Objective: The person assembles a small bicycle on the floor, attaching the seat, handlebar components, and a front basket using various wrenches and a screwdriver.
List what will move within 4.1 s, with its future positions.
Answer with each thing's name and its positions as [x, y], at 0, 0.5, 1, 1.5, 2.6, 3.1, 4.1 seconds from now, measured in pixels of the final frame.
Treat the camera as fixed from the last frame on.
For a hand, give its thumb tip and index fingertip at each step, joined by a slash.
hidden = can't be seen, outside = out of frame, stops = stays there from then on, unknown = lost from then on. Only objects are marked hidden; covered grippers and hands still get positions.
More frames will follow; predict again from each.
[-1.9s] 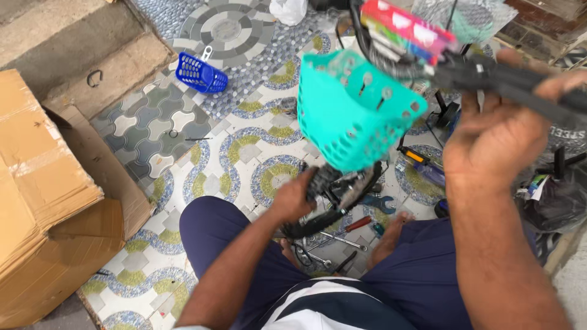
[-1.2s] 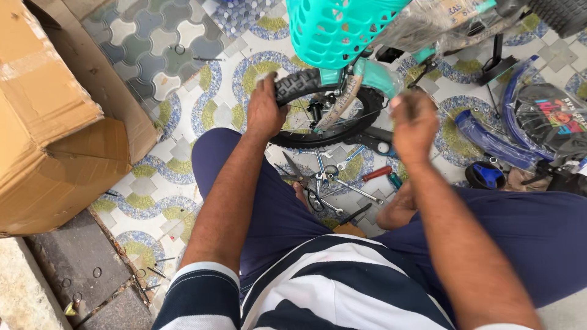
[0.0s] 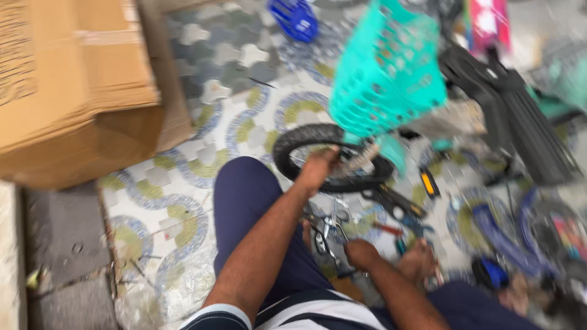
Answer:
teal children's bicycle with basket: [431, 105] [428, 120] [472, 110] [470, 102] stops
long silver combination wrench: [343, 235] [373, 229] [366, 180] [361, 176] [353, 173] [355, 169] [389, 175]
left hand: [334, 149]/[339, 159] [349, 151]/[354, 156] [351, 150]/[359, 154] [350, 147]/[361, 152] [353, 143]/[366, 156] [352, 143]/[367, 152] [360, 150]/[364, 161]
right hand: [352, 259]/[350, 252] [367, 237]/[368, 231] [367, 188]/[366, 190] [365, 179]/[368, 181] [357, 158]/[360, 163] [356, 155]/[361, 164] [382, 175]/[391, 174]

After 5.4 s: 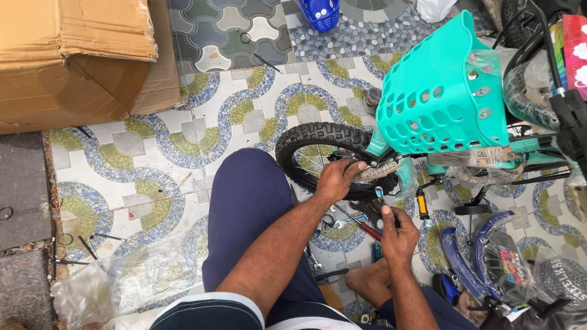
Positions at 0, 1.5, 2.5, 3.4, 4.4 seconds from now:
long silver combination wrench: [388, 213] [400, 187] [377, 198] [380, 195] [402, 186]
left hand: [365, 164]/[358, 169] [355, 153]/[361, 154] [355, 155]/[361, 155] [354, 155]/[359, 155] [357, 154]/[358, 160]
right hand: [385, 208]/[386, 208] [379, 183]/[384, 181] [371, 187]/[372, 188] [373, 188]/[377, 187] [380, 180]/[384, 180]

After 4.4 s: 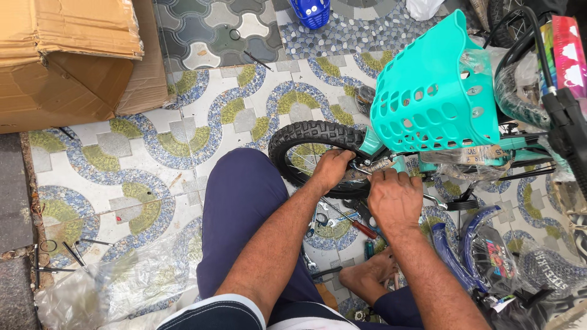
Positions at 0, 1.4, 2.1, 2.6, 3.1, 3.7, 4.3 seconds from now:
teal children's bicycle with basket: [468, 133] [472, 140] [453, 156] [437, 155] [441, 159] [449, 156] [460, 147]
long silver combination wrench: [397, 186] [365, 184] [334, 204] [335, 204] [341, 218] [346, 213] [337, 213]
left hand: [351, 153]/[351, 159] [349, 148]/[342, 138] [348, 188]/[360, 155] [350, 184]/[370, 147] [353, 187]/[372, 152] [357, 184]/[372, 151] [364, 186]/[370, 159]
right hand: [375, 179]/[379, 179] [372, 188]/[385, 193] [340, 204]/[348, 199] [346, 188]/[356, 186] [345, 190]/[357, 186] [345, 188]/[353, 185] [409, 209]/[414, 203]

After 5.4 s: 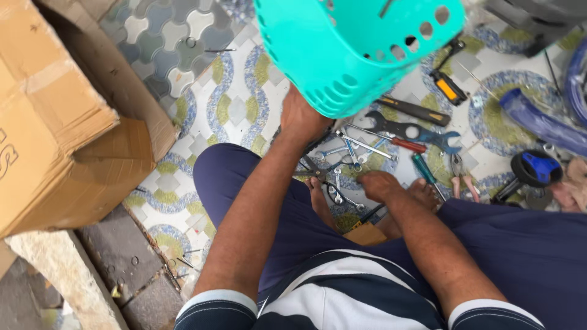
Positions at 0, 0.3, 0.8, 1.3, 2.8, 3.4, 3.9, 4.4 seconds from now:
teal children's bicycle with basket: [404, 32] outside outside outside outside outside outside outside
small silver wrench: [349, 152] [349, 152] [345, 146] [358, 128] [348, 122] hidden hidden outside
left hand: [342, 100]/[328, 77] [341, 101]/[328, 69] [338, 102]/[325, 78] [338, 109]/[327, 86] [344, 110]/[343, 102] [347, 110]/[340, 99] [346, 111]/[333, 88] [346, 123]/[336, 93]
right hand: [372, 183]/[355, 175] [342, 175]/[342, 177] [349, 158]/[350, 154] [359, 124]/[363, 116] [356, 108]/[353, 114] [365, 108]/[374, 106] [519, 36]/[506, 37] outside

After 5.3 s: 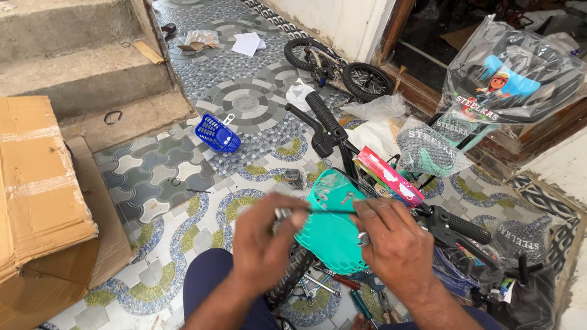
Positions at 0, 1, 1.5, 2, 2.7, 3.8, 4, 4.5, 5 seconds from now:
teal children's bicycle with basket: [399, 183] [399, 183] [387, 183] [380, 179] [366, 169] [381, 177] [391, 179] [391, 171] [391, 171]
small silver wrench: [364, 240] [430, 282] [360, 246] hidden hidden hidden [348, 218] [453, 265] [355, 225]
black brake cable: [335, 212] [424, 262] [428, 262] [439, 245] [425, 213] [461, 223] [472, 251] [469, 237] [319, 196]
left hand: [305, 223]/[307, 214] [276, 213]/[283, 198] [322, 207]/[310, 180] [327, 207]/[318, 185] [323, 199]/[316, 182] [322, 216]/[311, 191] [328, 216]/[310, 186] [409, 320]/[427, 252] [293, 202]/[299, 184]
right hand: [360, 226]/[352, 201] [406, 256]/[408, 251] [343, 268]/[341, 236] [345, 224]/[344, 227] [341, 250]/[341, 249] [327, 246]/[321, 233] [344, 233]/[343, 226] [423, 251]/[430, 226] [332, 208]/[325, 181]

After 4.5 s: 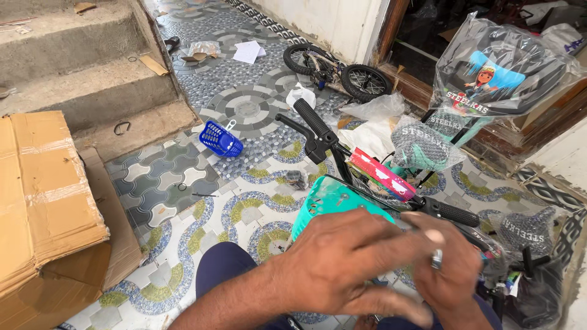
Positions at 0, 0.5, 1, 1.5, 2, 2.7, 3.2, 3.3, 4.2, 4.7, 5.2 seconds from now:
small silver wrench: [437, 259] [347, 222] [348, 197] [373, 196] [441, 286] [394, 250] [391, 247] [396, 244] [391, 236] [394, 236] [391, 240]
black brake cable: [449, 234] [313, 195] [319, 173] [338, 174] [429, 254] [374, 230] [372, 224] [376, 222] [367, 213] [374, 213] [378, 212]
left hand: [389, 300]/[403, 240] [292, 201]/[298, 186] [291, 172]/[292, 162] [300, 156]/[305, 155] [330, 122]/[325, 112] [357, 227]/[355, 214] [363, 217]/[368, 219] [361, 215]/[369, 218] [360, 217]/[364, 202] [352, 204]/[367, 184] [366, 209]/[375, 184]
right hand: [410, 248]/[416, 225] [327, 208]/[321, 183] [333, 187]/[327, 163] [361, 189]/[366, 179] [435, 262]/[446, 263] [371, 232]/[380, 231] [373, 227]/[379, 224] [376, 225]/[381, 226] [372, 219]/[371, 218] [375, 218]/[375, 218] [371, 222]/[370, 221]

